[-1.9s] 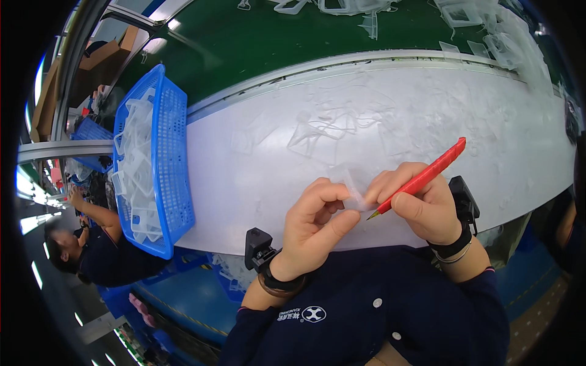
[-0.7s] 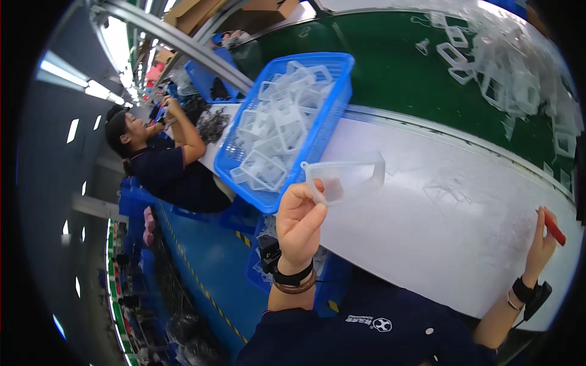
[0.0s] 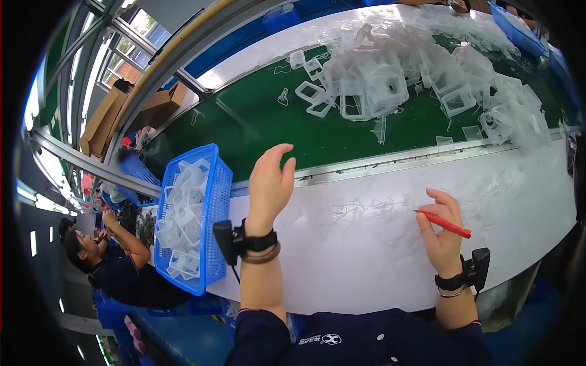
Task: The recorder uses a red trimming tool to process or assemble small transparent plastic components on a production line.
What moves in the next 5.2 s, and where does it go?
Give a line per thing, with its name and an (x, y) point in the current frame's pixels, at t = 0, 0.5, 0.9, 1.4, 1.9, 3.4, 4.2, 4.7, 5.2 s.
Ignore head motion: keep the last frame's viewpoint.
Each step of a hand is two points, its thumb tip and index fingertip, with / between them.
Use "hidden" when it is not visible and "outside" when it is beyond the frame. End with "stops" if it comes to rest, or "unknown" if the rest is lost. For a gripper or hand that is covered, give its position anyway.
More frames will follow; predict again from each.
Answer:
red trimming knife: (443, 223) (439, 233) (429, 213) (444, 232) (413, 215) (399, 231) (475, 192) (384, 225) (394, 243)
clear plastic frame: (320, 106) (327, 124) (372, 209) (368, 235) (369, 225) (357, 238) (317, 226) (343, 237) (342, 235)
left hand: (285, 162)/(284, 149) (320, 138)/(315, 136) (343, 221)/(349, 221) (348, 260)/(354, 256) (348, 246)/(343, 221) (357, 260)/(355, 239) (290, 240)/(285, 221) (333, 240)/(330, 217) (337, 243)/(331, 217)
right hand: (421, 215)/(424, 210) (408, 233)/(410, 227) (415, 221)/(406, 220) (421, 233)/(411, 230) (409, 215)/(398, 227) (377, 246)/(371, 241) (456, 187)/(459, 186) (365, 239)/(361, 241) (361, 246)/(365, 236)

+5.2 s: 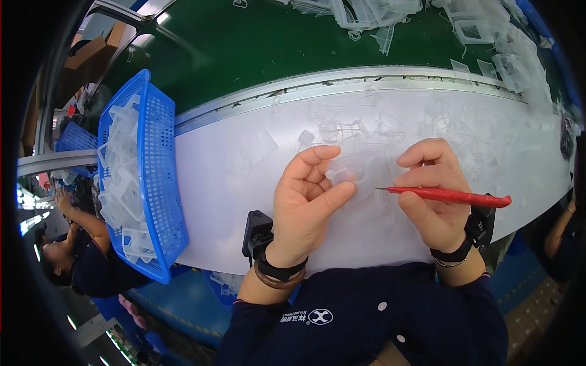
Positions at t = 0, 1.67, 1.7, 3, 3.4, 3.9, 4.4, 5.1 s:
red trimming knife: (446, 196) (449, 233) (449, 225) (435, 183) (472, 180) (443, 203) (442, 199) (448, 205)
clear plastic frame: (359, 178) (373, 199) (371, 197) (363, 183) (337, 170) (370, 200) (364, 220) (371, 217)
left hand: (349, 190)/(335, 147) (361, 211)/(365, 178) (360, 211)/(363, 177) (367, 213)/(366, 181) (345, 195)/(332, 146) (365, 203)/(363, 175) (358, 199)/(365, 181) (351, 199)/(357, 185)
right hand: (394, 196)/(399, 181) (387, 238)/(390, 211) (391, 233)/(391, 209) (399, 189)/(392, 180) (445, 160)/(447, 155) (390, 204)/(391, 186) (389, 206)/(387, 189) (406, 170)/(413, 155)

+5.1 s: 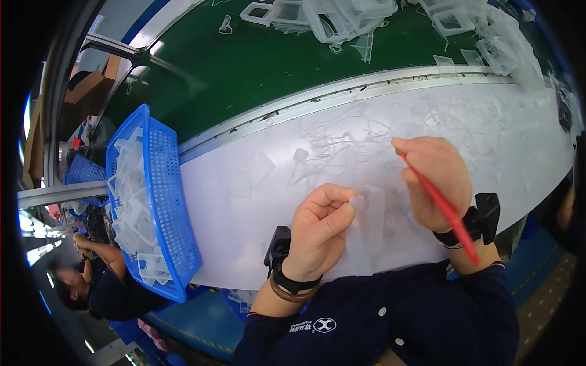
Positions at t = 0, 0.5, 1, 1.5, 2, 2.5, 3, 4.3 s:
red trimming knife: (440, 205) (401, 219) (419, 243) (433, 178) (460, 160) (450, 163) (465, 158) (424, 216)
clear plastic frame: (366, 224) (332, 211) (311, 239) hidden hidden hidden hidden hidden
clear plastic frame: (258, 13) (258, 13) (258, 13) (258, 13) (258, 13) (258, 15) (327, 81) (372, 186)
left hand: (345, 209)/(349, 195) (302, 221)/(298, 189) (255, 253)/(256, 250) (112, 169)/(102, 164) (312, 10)/(304, 12) (257, 31)/(257, 23) (295, 65)/(310, 59) (372, 202)/(369, 178)
right hand: (395, 175)/(400, 160) (383, 257)/(379, 254) (379, 251)/(379, 242) (400, 188)/(398, 183) (425, 162)/(427, 156) (416, 168)/(415, 162) (428, 162)/(428, 155) (390, 199)/(397, 186)

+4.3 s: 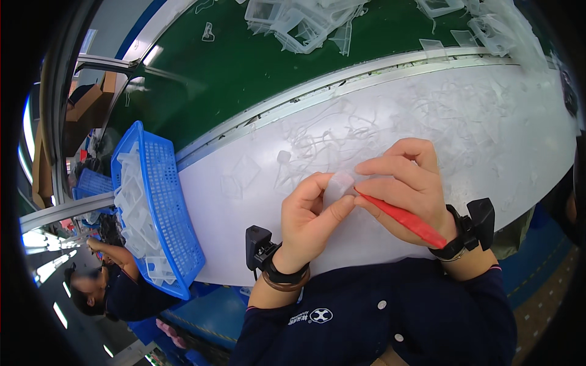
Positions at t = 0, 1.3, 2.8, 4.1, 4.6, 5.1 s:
red trimming knife: (402, 217) (411, 211) (413, 173) (452, 127) (460, 126) (448, 168)
clear plastic frame: (342, 189) (347, 195) (352, 188) (168, 269) hidden hidden
left hand: (349, 203)/(345, 178) (351, 197)/(352, 179) (353, 215)/(345, 190) (185, 282)/(182, 289) (125, 252)/(118, 241) (242, 39)/(234, 29)
right hand: (366, 200)/(370, 187) (366, 200)/(364, 188) (392, 197)/(381, 194) (420, 133)/(420, 130) (421, 129)/(419, 123) (408, 160)/(414, 150)

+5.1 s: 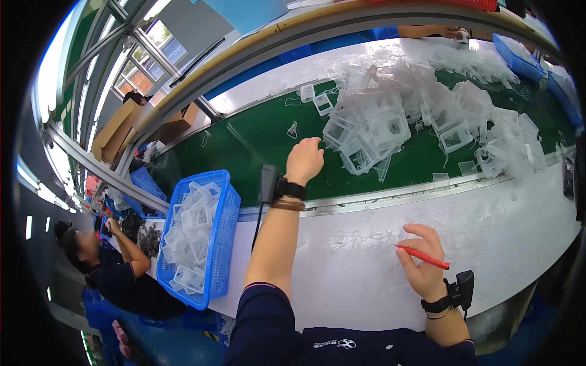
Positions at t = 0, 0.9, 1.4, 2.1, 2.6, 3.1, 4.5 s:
red trimming knife: (424, 257) (433, 244) (420, 244) (369, 264) (398, 256) (399, 271) (401, 274)
clear plastic frame: (322, 103) (332, 125) (382, 246) (359, 294) (340, 277) (355, 273) (356, 276)
left hand: (320, 150)/(316, 140) (320, 150)/(318, 145) (358, 270)/(361, 246) (335, 285)/(336, 263) (329, 271)/(325, 248) (352, 279)/(347, 255) (358, 278)/(357, 255)
right hand: (400, 250)/(404, 245) (408, 247)/(406, 242) (408, 245)/(399, 250) (357, 274)/(352, 284) (376, 262)/(372, 256) (371, 276)/(369, 270) (367, 279)/(366, 272)

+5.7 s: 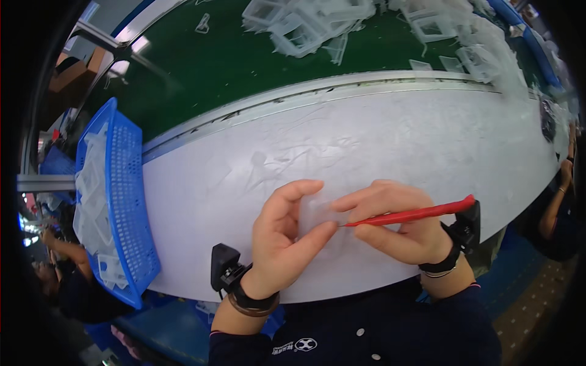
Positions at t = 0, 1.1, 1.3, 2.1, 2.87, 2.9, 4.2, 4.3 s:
red trimming knife: (412, 214) (380, 262) (433, 234) (406, 214) (389, 237) (408, 217) (444, 177) (412, 187)
clear plastic frame: (320, 212) (318, 221) (341, 230) (327, 225) (333, 228) (334, 229) (104, 164) (65, 205)
left hand: (329, 229)/(316, 186) (329, 233)/(326, 192) (331, 241)/(331, 203) (325, 223)/(327, 203) (323, 223)/(321, 210) (321, 222)/(320, 208) (108, 216)/(94, 203) (77, 231)/(71, 224)
right hand: (356, 233)/(351, 222) (346, 232)/(343, 223) (384, 196)/(397, 182) (351, 219)/(352, 212) (347, 209)/(349, 194) (357, 196)/(359, 182) (401, 180)/(394, 180) (377, 189)/(371, 188)

